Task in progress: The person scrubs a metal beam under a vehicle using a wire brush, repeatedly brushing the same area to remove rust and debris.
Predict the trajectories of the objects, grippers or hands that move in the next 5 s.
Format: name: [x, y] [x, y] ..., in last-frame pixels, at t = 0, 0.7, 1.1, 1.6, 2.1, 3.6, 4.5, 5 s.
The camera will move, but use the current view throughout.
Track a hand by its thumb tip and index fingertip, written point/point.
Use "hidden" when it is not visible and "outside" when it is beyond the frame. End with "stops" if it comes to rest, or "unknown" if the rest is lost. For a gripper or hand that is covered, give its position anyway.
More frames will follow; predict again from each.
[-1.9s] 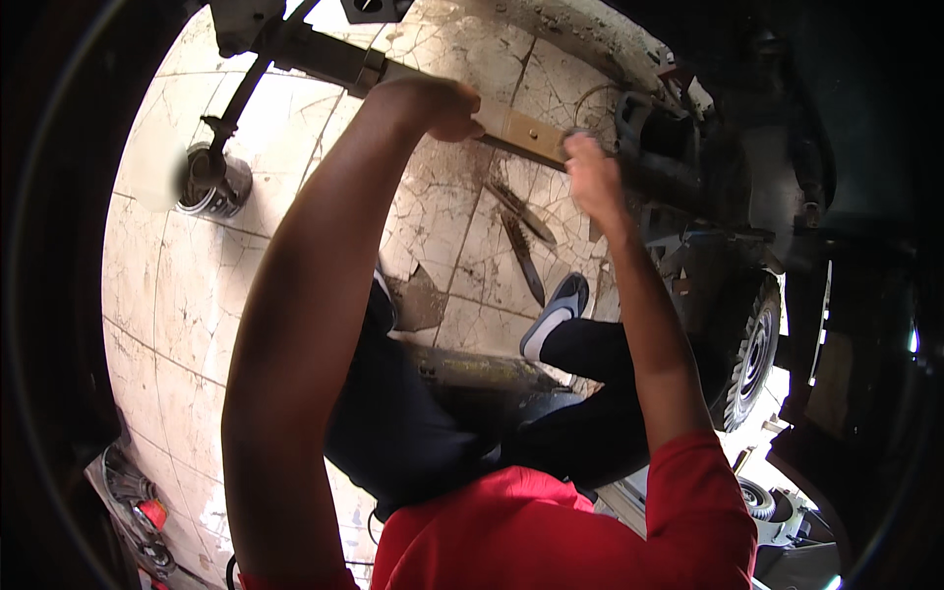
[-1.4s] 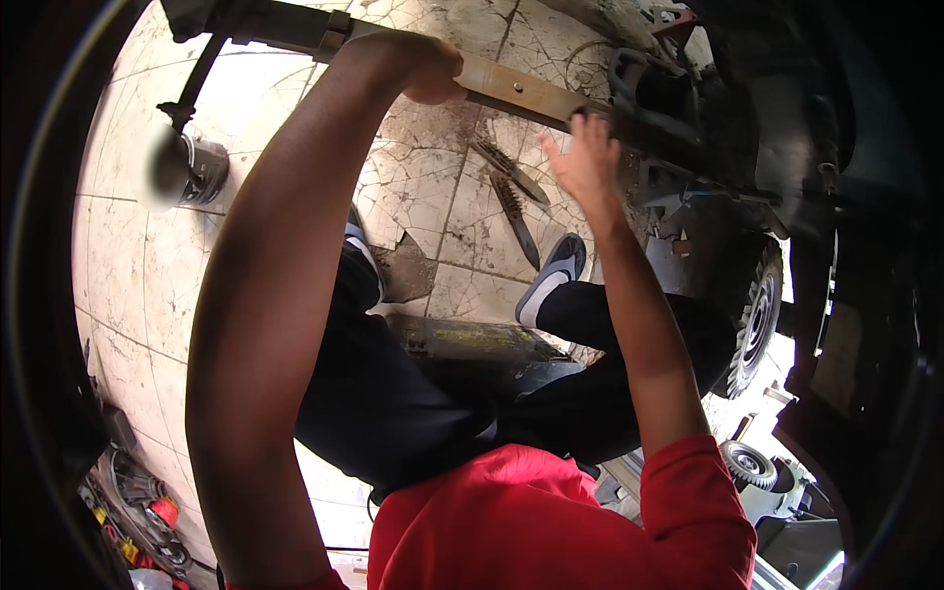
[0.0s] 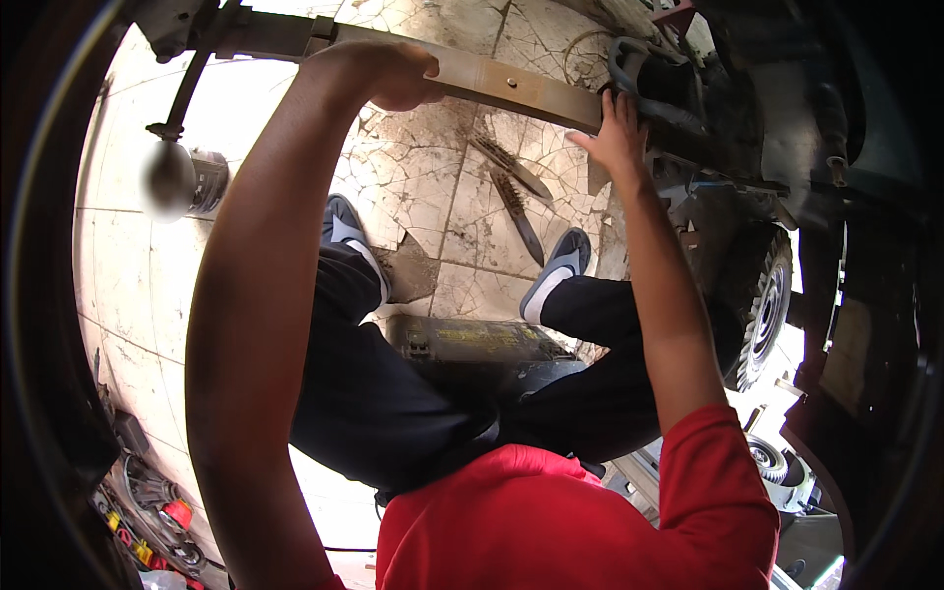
dark abrasive scrubbing pad: [617, 97] [643, 111] [639, 112] [639, 109] [643, 112] [616, 122] [623, 108] [618, 102]
left hand: [438, 93]/[427, 74] [459, 103]/[453, 82] [451, 111]/[444, 90] [490, 172]/[493, 165] [494, 186]/[493, 179] [471, 168]/[466, 146] [468, 167]/[458, 147] [465, 159]/[460, 139]
right hand: [569, 141]/[609, 94] [595, 157]/[629, 103] [598, 158]/[626, 103] [602, 155]/[629, 99] [600, 163]/[629, 104] [587, 180]/[608, 118] [589, 163]/[611, 103] [581, 159]/[607, 99]

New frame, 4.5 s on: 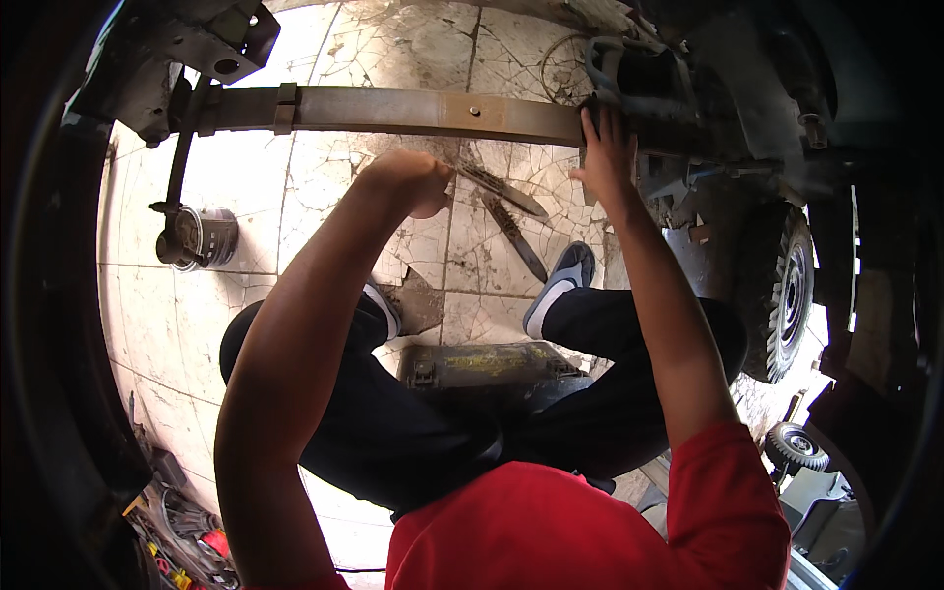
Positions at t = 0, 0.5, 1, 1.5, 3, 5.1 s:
dark abrasive scrubbing pad: [599, 112] [594, 107] [576, 116] [561, 112] [602, 115] [580, 121]
left hand: [444, 203]/[434, 184] [439, 196]/[434, 176] [443, 194]/[438, 173] [453, 187]/[444, 170] [443, 173]/[449, 164] [394, 140]/[383, 119]
right hand: [575, 176]/[585, 110] [567, 172]/[581, 106] [556, 182]/[566, 115] [546, 178]/[558, 110] [570, 172]/[585, 117] [561, 185]/[567, 118]

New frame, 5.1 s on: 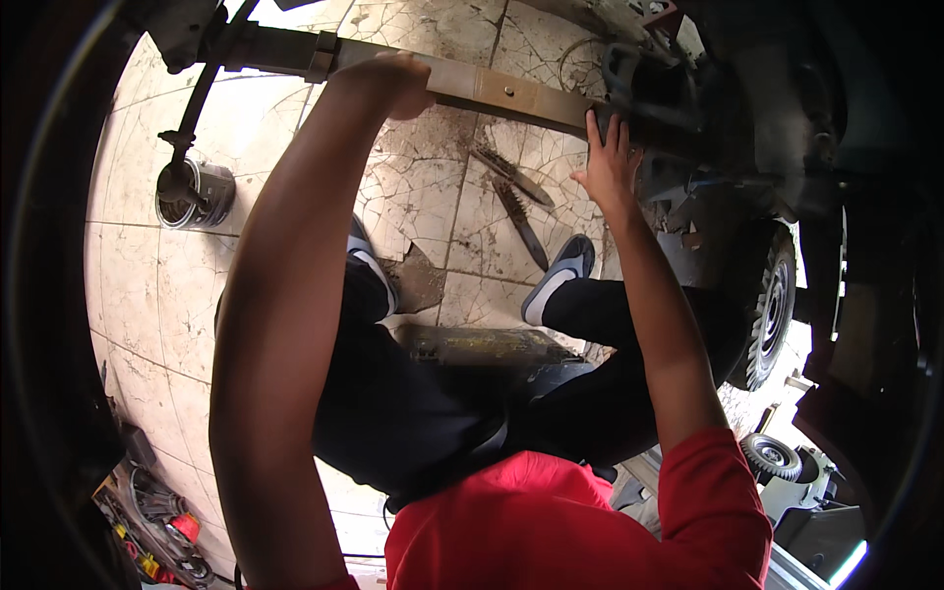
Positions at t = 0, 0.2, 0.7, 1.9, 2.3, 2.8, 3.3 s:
dark abrasive scrubbing pad: [605, 117] [618, 104] [617, 103] [633, 121] stops
left hand: [438, 102]/[426, 81] [443, 108]/[432, 91] [476, 129]/[468, 114] [480, 135]/[464, 118] [483, 139]/[470, 120] [481, 150]/[469, 130] [479, 139]/[468, 129]
right hand: [578, 175]/[594, 112] [589, 161]/[605, 97] [585, 155]/[606, 95] [599, 177]/[619, 115] stops

